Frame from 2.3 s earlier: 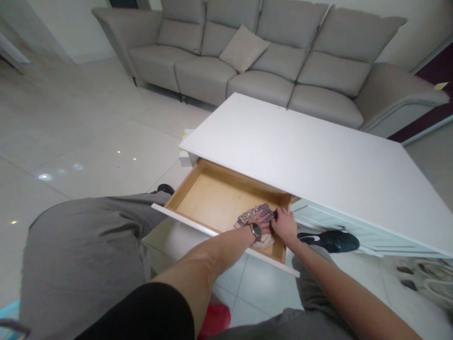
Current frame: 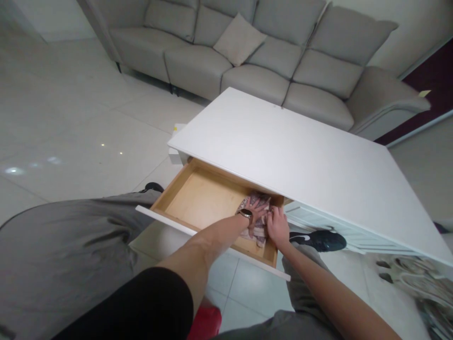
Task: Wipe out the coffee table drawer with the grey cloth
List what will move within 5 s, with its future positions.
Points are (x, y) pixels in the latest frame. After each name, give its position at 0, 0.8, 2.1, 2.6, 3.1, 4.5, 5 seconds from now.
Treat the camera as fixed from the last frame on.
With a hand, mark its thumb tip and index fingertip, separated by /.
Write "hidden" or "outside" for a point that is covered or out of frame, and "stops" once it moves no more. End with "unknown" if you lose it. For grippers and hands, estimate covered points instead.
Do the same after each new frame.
grey patterned cloth: (255, 217) (207, 196) hidden (251, 223) hidden hidden (213, 176)
left hand: (258, 231)/(266, 213) (203, 217)/(214, 186) unknown

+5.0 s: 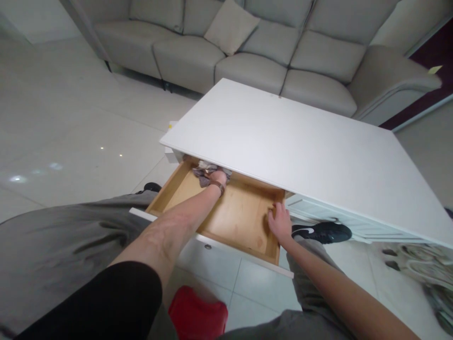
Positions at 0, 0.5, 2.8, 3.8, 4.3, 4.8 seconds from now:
grey patterned cloth: (211, 174) (247, 186) (205, 177) (214, 186) (206, 191) (254, 220)
left hand: (232, 168)/(226, 167) (262, 184)/(257, 182) (214, 176)/(203, 168) (217, 202)/(220, 180) (207, 210)/(212, 184) (252, 235)/(264, 218)

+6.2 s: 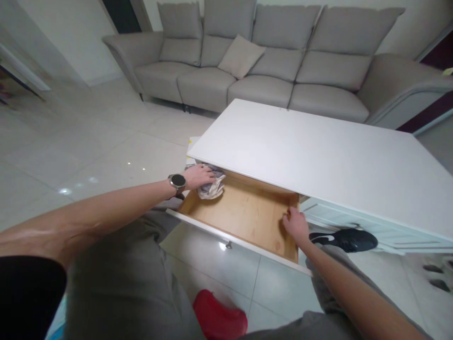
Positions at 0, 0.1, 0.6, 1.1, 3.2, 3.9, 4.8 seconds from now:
grey patterned cloth: (210, 183) (199, 185) (204, 180) (202, 187) (198, 185) (205, 177) (240, 204)
left hand: (206, 185)/(215, 186) (193, 188)/(207, 188) (209, 186)/(210, 183) (203, 193)/(203, 193) (189, 184)/(199, 182) (214, 197)/(213, 196) (231, 208)/(231, 205)

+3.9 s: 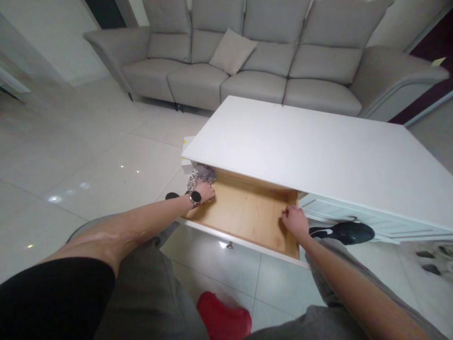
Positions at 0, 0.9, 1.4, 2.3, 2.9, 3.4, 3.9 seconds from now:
grey patterned cloth: (201, 178) (238, 204) (227, 205) (221, 192) (271, 203) (276, 223) (281, 247)
left hand: (212, 197)/(211, 197) (230, 208)/(230, 205) (216, 242)/(221, 241) (217, 239)/(222, 240) stops
right hand: (286, 213)/(286, 214) (287, 214)/(286, 214) (284, 215)/(285, 211) (215, 210)/(216, 194) (274, 215)/(266, 210) unknown

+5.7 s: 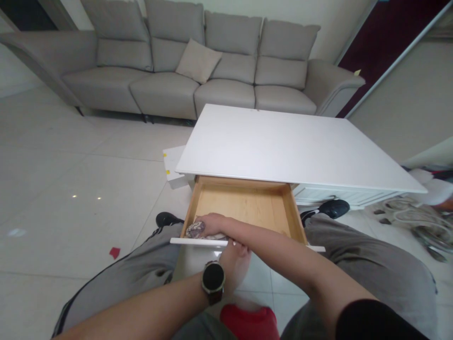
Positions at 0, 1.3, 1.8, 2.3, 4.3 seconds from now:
grey patterned cloth: (200, 230) (231, 207) (260, 211) (235, 208) hidden
right hand: (200, 241)/(196, 229) (230, 199)/(230, 196) (262, 227)/(254, 209) (227, 225)/(224, 206) unknown

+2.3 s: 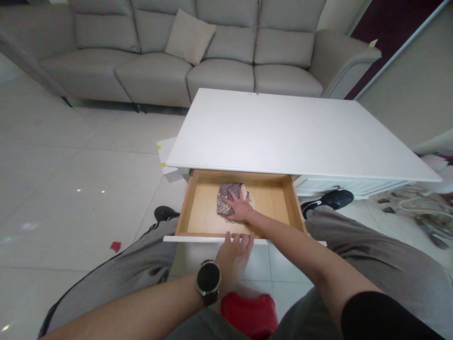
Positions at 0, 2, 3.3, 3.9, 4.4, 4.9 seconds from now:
grey patterned cloth: (233, 201) hidden (265, 206) (284, 197) (249, 195) (205, 193)
wooden drawer with white front: (241, 207) (241, 207) (243, 195) (242, 190) stops
left hand: (244, 249)/(252, 236) (240, 248)/(249, 238) (208, 214)/(200, 211) (209, 202)/(199, 201) (208, 199)/(200, 198) (203, 200)/(198, 200)

